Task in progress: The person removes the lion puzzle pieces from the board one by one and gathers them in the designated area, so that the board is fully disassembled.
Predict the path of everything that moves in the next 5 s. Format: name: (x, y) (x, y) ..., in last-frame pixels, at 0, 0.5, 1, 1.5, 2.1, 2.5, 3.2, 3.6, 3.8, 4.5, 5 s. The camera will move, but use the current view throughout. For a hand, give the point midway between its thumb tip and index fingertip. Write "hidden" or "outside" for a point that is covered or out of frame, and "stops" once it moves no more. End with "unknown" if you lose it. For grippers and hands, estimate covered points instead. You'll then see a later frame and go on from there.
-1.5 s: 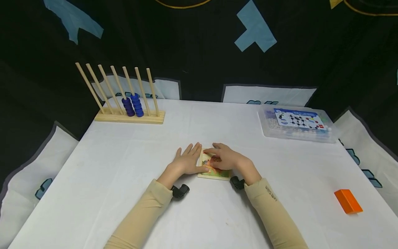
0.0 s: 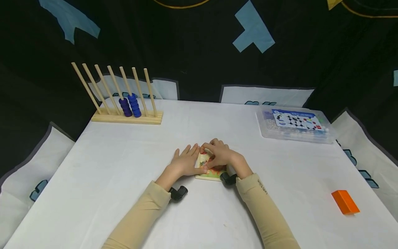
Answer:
cream puzzle piece with red logo: (203, 153) (203, 153) (203, 153) (203, 153) (203, 153) (203, 153) (205, 153) (205, 153) (205, 153) (210, 152) (241, 152)
right hand: (198, 160) (197, 159) (197, 159) (197, 160) (197, 159) (199, 159) (200, 158) (199, 154) (200, 153) (205, 151) (235, 151)

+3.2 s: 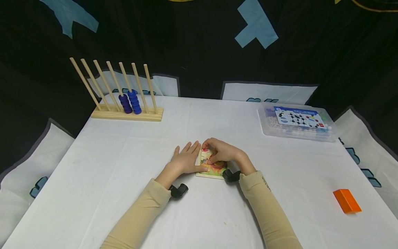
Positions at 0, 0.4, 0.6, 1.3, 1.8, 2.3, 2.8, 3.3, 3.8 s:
cream puzzle piece with red logo: (205, 150) (205, 150) (206, 150) (211, 149) (242, 150) stops
right hand: (200, 155) (200, 151) (201, 151) (206, 149) (236, 148) (224, 144) (207, 155) stops

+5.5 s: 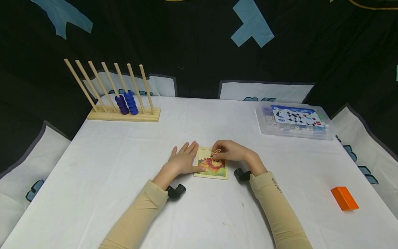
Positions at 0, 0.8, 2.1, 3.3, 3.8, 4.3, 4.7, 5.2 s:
puzzle piece with red mane and sky: (215, 152) (230, 142) (258, 154) stops
right hand: (208, 154) (224, 143) (238, 148) (215, 158) (214, 159) (215, 160) (218, 157) (221, 153)

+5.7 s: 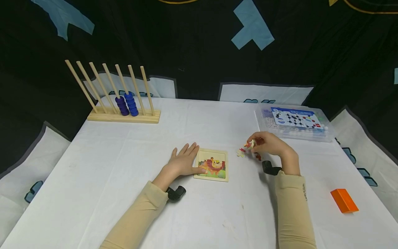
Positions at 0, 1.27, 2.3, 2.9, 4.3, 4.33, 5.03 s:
puzzle piece with mane and dark green corner: (250, 145) hidden (277, 156) stops
puzzle piece with foliage and orange patch: (202, 163) (202, 163) (202, 163) (203, 162) (204, 161) (204, 161) (230, 159)

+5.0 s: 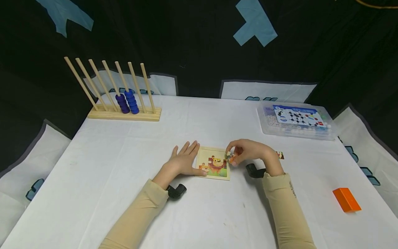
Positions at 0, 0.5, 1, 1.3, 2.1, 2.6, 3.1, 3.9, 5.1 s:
puzzle piece with foliage and orange patch: (231, 157) (241, 160) (241, 161) stops
puzzle piece with lion eye and mane: (213, 162) (213, 162) (213, 162) (213, 162) (213, 162) (213, 160) (215, 159) (236, 157) (258, 164)
right hand: (224, 159) (235, 162) (236, 162) (222, 154) (208, 165) (209, 165) (209, 162) (232, 157) (251, 162)

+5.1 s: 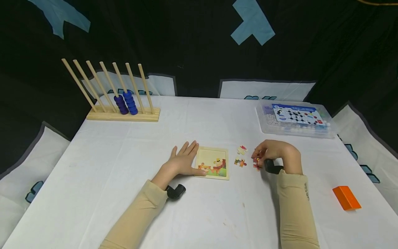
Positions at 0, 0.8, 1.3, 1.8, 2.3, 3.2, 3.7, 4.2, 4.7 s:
puzzle piece with lion cheek: (221, 163) (220, 163) (220, 162) (220, 162) (219, 163) (233, 159) (268, 165) (275, 164) (274, 165)
right hand: (250, 161) (215, 164) (216, 164) (216, 164) (216, 165) (229, 162) (261, 167) (268, 167) (267, 166)

